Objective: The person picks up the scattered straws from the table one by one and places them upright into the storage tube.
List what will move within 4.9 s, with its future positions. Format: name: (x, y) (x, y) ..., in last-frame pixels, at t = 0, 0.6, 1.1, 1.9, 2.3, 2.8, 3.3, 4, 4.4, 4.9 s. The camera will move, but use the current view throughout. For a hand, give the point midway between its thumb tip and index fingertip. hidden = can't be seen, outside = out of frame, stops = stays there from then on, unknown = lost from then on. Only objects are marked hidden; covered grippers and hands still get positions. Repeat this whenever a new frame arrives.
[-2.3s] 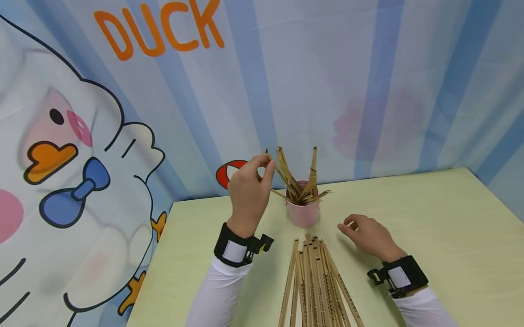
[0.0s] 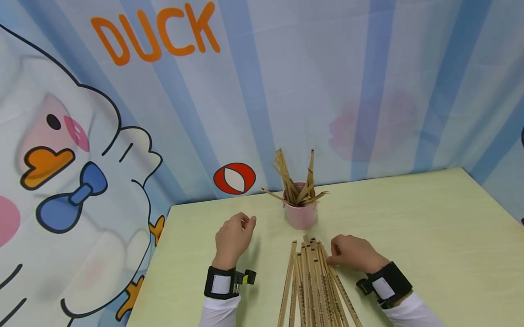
paper-wrapped straw: (341, 286) (340, 287) (342, 284) (353, 228) (351, 162) (322, 167) (313, 182) stops
right hand: (327, 252) (326, 254) (330, 251) (345, 198) (362, 146) (332, 148) (313, 173) (315, 182) (333, 196) (339, 212)

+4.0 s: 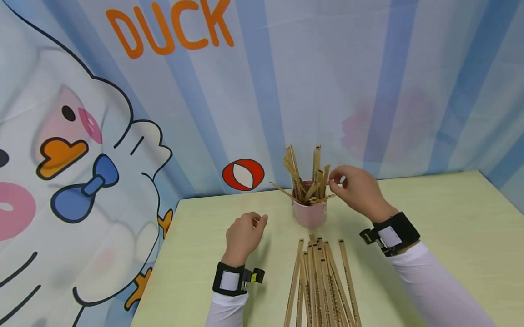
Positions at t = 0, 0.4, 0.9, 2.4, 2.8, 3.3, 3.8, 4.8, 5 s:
paper-wrapped straw: (294, 283) (294, 283) (294, 283) (279, 273) (271, 231) (252, 192) (273, 164) (295, 183) hidden
left hand: (264, 215) (265, 215) (270, 221) (280, 245) (266, 213) (247, 184) (269, 157) (292, 182) (289, 181)
right hand: (326, 181) (344, 196) (349, 212) (344, 221) stops

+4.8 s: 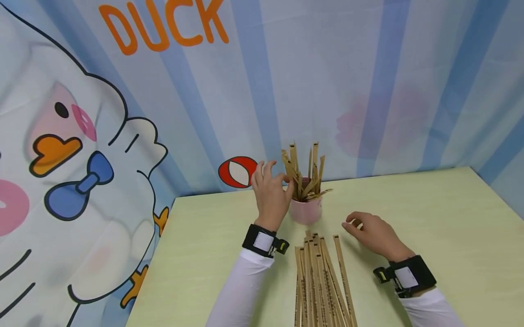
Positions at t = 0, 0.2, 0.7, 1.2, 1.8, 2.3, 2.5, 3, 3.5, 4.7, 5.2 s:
paper-wrapped straw: (345, 281) (345, 281) (345, 281) (345, 281) (345, 283) (351, 284) (352, 283) (361, 247) (360, 157) (319, 174) (321, 174)
left hand: (287, 179) (285, 178) (264, 190) (264, 199) (262, 199) (263, 200) (263, 200) (264, 203) (267, 204) unknown
right hand: (338, 220) (338, 220) (334, 222) (333, 231) (332, 244) (337, 246) (337, 244) (348, 208) (360, 145) (313, 172) (320, 169)

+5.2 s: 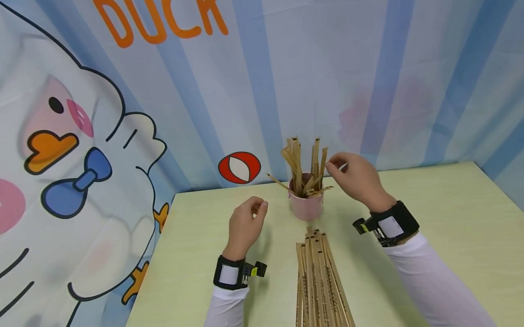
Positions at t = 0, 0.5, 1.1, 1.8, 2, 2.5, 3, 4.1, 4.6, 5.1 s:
paper-wrapped straw: (299, 285) (299, 285) (299, 285) (299, 285) (299, 285) (300, 286) (296, 287) (274, 185) (286, 171) (295, 184)
left hand: (266, 201) (267, 201) (285, 220) (290, 248) (292, 245) (296, 247) (295, 248) (255, 164) (275, 157) (288, 170)
right hand: (322, 165) (338, 186) (338, 196) stops

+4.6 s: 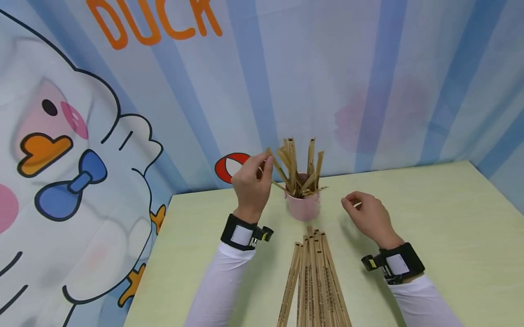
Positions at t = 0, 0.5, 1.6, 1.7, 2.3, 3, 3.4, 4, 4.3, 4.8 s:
paper-wrapped straw: (281, 172) (291, 184) hidden hidden hidden hidden hidden hidden hidden hidden
paper-wrapped straw: (336, 279) (336, 279) (336, 279) (336, 279) (336, 279) (344, 281) (357, 266) (353, 192) (348, 141) (347, 124)
left hand: (270, 158) (284, 170) (248, 194) (248, 193) (251, 195) stops
right hand: (337, 198) (336, 198) (331, 206) (330, 209) (325, 239) (326, 241) (333, 226) (346, 163) (350, 127) (348, 112)

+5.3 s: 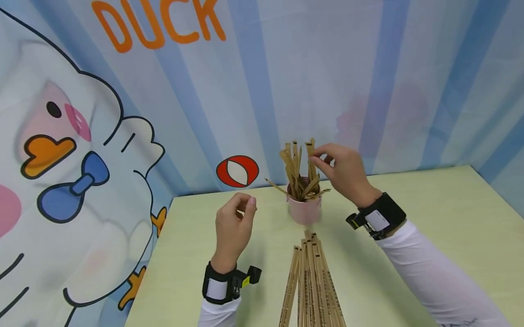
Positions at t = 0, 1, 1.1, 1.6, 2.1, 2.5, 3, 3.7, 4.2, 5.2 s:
paper-wrapped straw: (288, 287) (288, 287) (288, 287) (288, 287) (288, 287) (288, 287) (288, 288) (278, 251) (264, 173) (292, 183)
left hand: (255, 198) (258, 200) (258, 200) (263, 200) (286, 230) (287, 259) (286, 262) (272, 220) (258, 168) (288, 180)
right hand: (308, 159) (330, 177) (334, 183) (335, 198) stops

